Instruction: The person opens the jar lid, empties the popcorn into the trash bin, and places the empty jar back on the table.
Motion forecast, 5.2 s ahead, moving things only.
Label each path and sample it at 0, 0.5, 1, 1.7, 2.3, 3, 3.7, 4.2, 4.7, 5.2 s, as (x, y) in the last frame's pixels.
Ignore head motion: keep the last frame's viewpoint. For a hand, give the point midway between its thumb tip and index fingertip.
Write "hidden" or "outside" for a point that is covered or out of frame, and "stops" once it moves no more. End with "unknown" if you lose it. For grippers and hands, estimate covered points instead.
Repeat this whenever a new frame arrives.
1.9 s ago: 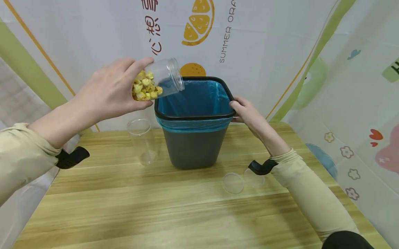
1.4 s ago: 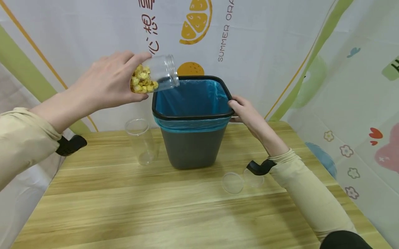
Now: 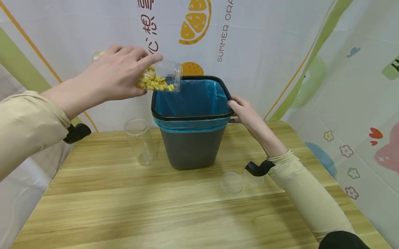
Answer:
clear plastic jar: (138, 72) (139, 69) (142, 68) (143, 67) (145, 66) (146, 63) (147, 59) (150, 58) (157, 57) (165, 57)
yellow popcorn: (153, 81) (154, 80) (159, 79) (163, 80) (165, 81) (165, 83) (170, 88) (178, 99) hidden hidden
left hand: (149, 74) (149, 72) (152, 71) (153, 70) (154, 68) (154, 67) (157, 64) (160, 66) (162, 70) (169, 68)

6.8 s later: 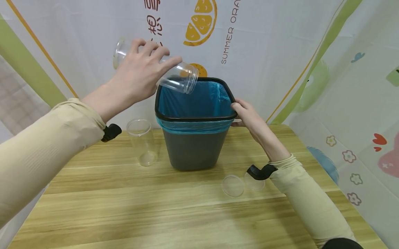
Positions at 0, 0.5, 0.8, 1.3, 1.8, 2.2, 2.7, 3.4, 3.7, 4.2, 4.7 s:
clear plastic jar: (156, 66) (151, 68) (149, 70) (144, 76) (130, 86) (117, 94) (105, 109) (110, 135) (115, 141) (117, 146) (119, 148)
left hand: (164, 65) (157, 64) (154, 67) (145, 74) (129, 83) (117, 92) (103, 106) (106, 132) (110, 138) (114, 142) (115, 145)
right hand: (227, 102) (226, 103) (226, 102) (226, 102) (226, 102) (226, 102) (227, 101) (228, 100) (228, 100) (230, 103) (234, 108)

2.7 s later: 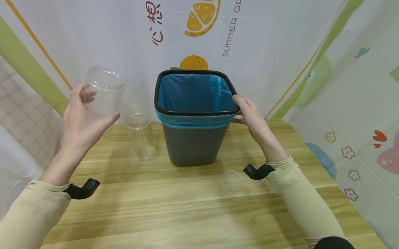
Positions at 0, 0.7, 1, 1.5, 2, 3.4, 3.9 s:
clear plastic jar: (101, 102) (106, 130) (111, 136) (114, 141) stops
left hand: (99, 99) (102, 126) (106, 133) (110, 138) (112, 141) (104, 138) (94, 135)
right hand: (229, 95) (230, 95) (230, 95) (232, 98) (236, 103) (236, 127) (232, 137)

